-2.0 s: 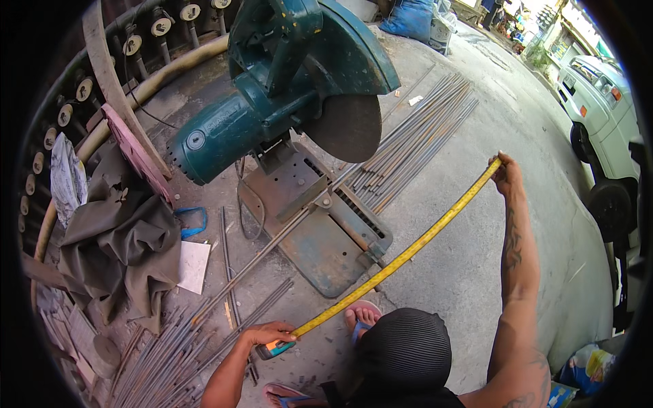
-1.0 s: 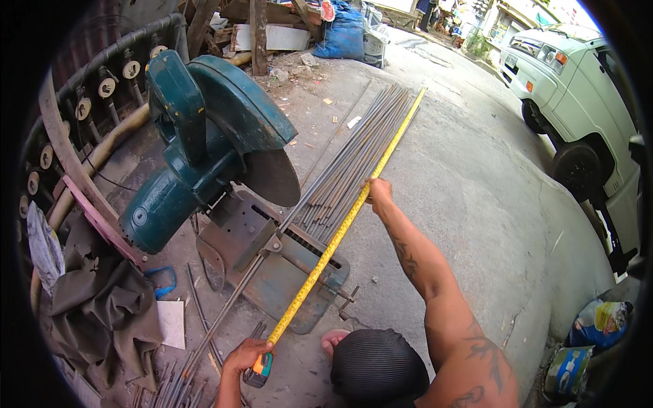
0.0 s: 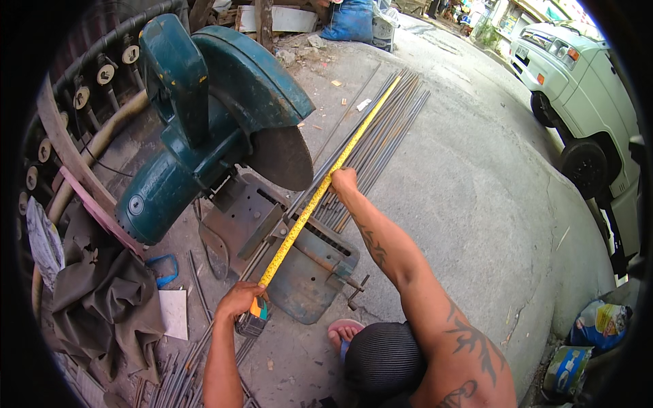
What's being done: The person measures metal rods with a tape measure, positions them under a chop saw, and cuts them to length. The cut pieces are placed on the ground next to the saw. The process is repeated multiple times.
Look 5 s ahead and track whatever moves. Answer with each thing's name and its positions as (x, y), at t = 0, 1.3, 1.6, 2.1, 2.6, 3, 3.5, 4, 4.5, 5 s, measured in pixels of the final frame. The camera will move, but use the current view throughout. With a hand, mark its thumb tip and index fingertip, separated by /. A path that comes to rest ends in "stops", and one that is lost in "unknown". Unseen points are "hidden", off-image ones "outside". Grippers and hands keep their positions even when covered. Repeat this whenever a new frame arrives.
yellow tape measure: (253, 317) (230, 305) (238, 308) (240, 309) (246, 305) (245, 305) (239, 306) (250, 334) (287, 378) (282, 377)
left hand: (263, 288)/(265, 299) (239, 275)/(235, 287) (242, 279)/(233, 289) (243, 280)/(234, 290) (246, 275)/(237, 286) (247, 274)/(233, 283) (240, 272)/(234, 283) (261, 300)/(255, 311) (314, 351)/(312, 355) (291, 349)/(291, 359)
right hand: (335, 173)/(330, 173) (321, 188)/(314, 191) (311, 190)/(305, 196) (310, 188)/(303, 192) (315, 185)/(308, 187) (327, 192)/(323, 194) (349, 218)/(347, 223) (339, 181)/(318, 182) (399, 221)/(390, 233) (328, 325)/(330, 324)

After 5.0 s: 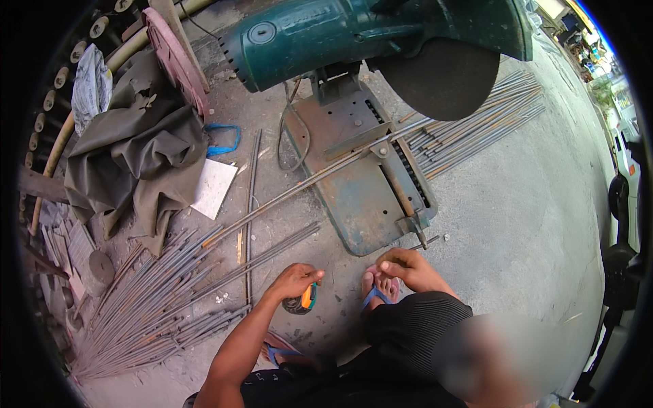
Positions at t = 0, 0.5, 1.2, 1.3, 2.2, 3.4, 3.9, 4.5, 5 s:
yellow tape measure: (300, 298) (288, 281) stops
metal vise crank handle: (424, 245) (424, 245) (429, 247) (431, 241) (415, 245) (426, 240) (421, 238) (414, 251) (418, 228)
left hand: (322, 273)/(315, 283) (293, 231)/(281, 220) (268, 209)/(263, 200) (267, 209)/(262, 200) (266, 208)/(261, 200) (267, 205)/(262, 197) (264, 203)/(259, 195) (263, 205)/(257, 197) (272, 206)/(259, 194)
right hand: (384, 266)/(381, 266) (407, 268)/(412, 265) (433, 248)/(428, 253) (440, 241)/(437, 243) (397, 255)/(403, 255) (438, 240)/(439, 234) (418, 237)/(426, 230) (409, 248)/(427, 232) (479, 205)/(490, 187)

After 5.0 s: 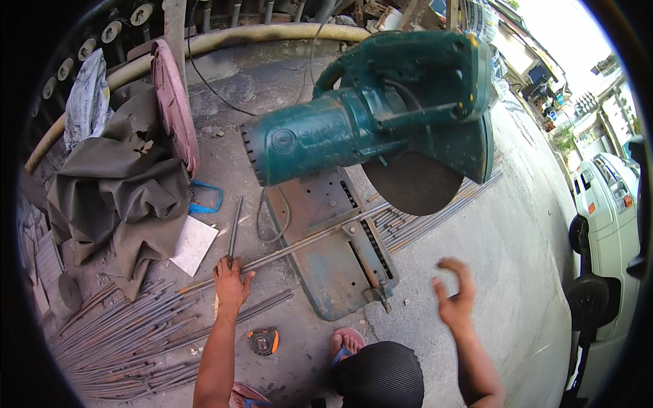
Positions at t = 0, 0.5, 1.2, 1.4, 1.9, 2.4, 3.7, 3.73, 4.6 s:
green chop saw: (377, 133) (357, 144) (348, 217) (345, 219) (349, 231) (352, 238) (348, 235) (349, 232) (355, 228)
thin steel rods: (278, 254) (233, 267) stops
left hand: (251, 272)/(239, 259) outside/(188, 401) outside outside outside outside outside outside outside
right hand: (436, 280)/(445, 265) (359, 86)/(376, 102) (401, 242)/(402, 249) (398, 246)/(400, 249) (394, 268)/(402, 265) (395, 281)/(403, 274) (399, 271)/(405, 262) stops

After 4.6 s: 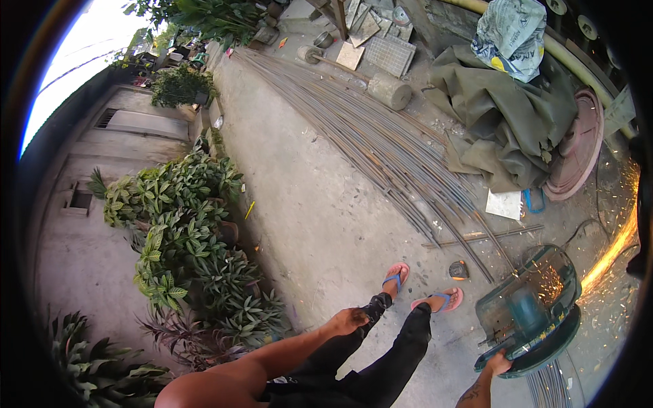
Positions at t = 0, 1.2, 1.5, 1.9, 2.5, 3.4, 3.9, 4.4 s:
green chop saw: (533, 314) (533, 314) (533, 314) (533, 314) (535, 319) (561, 318) stops
left hand: (366, 322)/(365, 321) (367, 324)/(364, 322) (365, 323)/(365, 321) (365, 323)/(364, 321) (357, 320)/(356, 320) (346, 302)/(344, 302) (380, 314)/(380, 311) (450, 305)/(456, 295)
right hand: (505, 349)/(507, 353) (505, 350)/(507, 355) (504, 350)/(507, 355) (504, 351)/(507, 354) (501, 355)/(505, 358) (576, 347)/(589, 350) (379, 347)/(388, 343) (451, 290)/(457, 284)

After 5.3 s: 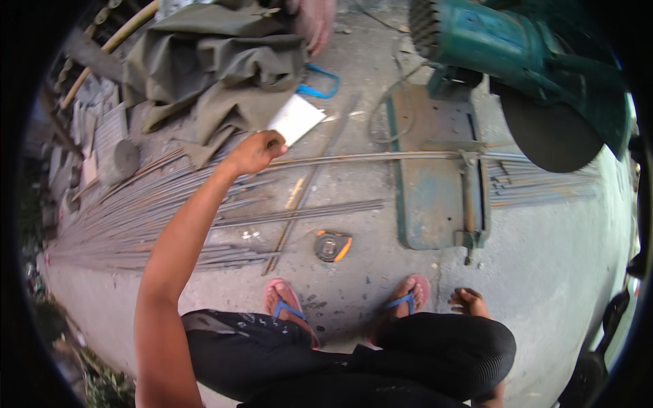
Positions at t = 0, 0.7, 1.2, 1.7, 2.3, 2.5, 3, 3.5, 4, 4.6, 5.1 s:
thin steel rods: (367, 157) (371, 158) (376, 158) (369, 154) (313, 188) (299, 190) (314, 174) (315, 169) (318, 173) (318, 173) (310, 173)
cut steel rod lengths: (505, 157) (505, 157) (505, 157) (505, 157) (505, 157) (505, 157) (505, 157) (505, 157) (505, 157) (550, 165) hidden
left hand: (286, 150)/(278, 144) (310, 166)/(299, 161) (310, 166)/(299, 161) (302, 161)/(289, 154) (226, 232)/(218, 231) (236, 260)/(230, 263) (285, 231)/(274, 234) (285, 238)/(275, 234) (272, 236)/(259, 219) (252, 228)/(241, 209) (283, 248)/(266, 240)
right hand: (461, 291)/(455, 290) (461, 263)/(464, 257) (444, 262)/(443, 269) (476, 262)/(472, 270) (455, 257)/(450, 266) (455, 256)/(451, 265) (456, 257)/(452, 268) (454, 257)/(450, 267) (505, 235)/(498, 239) (497, 153)/(488, 158) (531, 230)/(527, 234)

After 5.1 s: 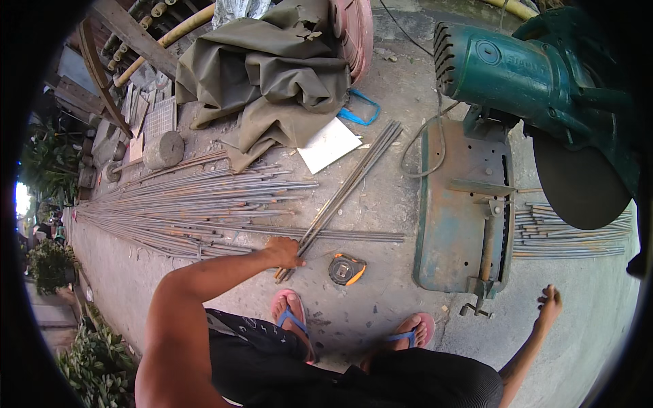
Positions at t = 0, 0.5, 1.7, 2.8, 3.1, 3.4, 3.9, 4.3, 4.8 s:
thin steel rods: (342, 196) (342, 180) (388, 140) stops
long gray steel rods: (332, 235) (332, 235) (322, 233) (383, 213) (369, 195) (353, 188) (361, 188) (377, 190) (387, 194)
left hand: (302, 262)/(288, 251) (289, 240)/(283, 238) (294, 239)/(292, 227) (340, 220)/(340, 210) (304, 214)/(299, 183) (262, 203)/(257, 190) (271, 199)/(263, 195) (299, 200)/(288, 194) (302, 201)/(293, 194)
right hand: (552, 285)/(547, 288) (479, 319)/(477, 323) (355, 299)/(357, 288) (360, 231)/(361, 221) (410, 208)/(411, 201) (421, 202)/(423, 194) (399, 241)/(396, 221) (465, 266)/(474, 258) (469, 304)/(476, 314)

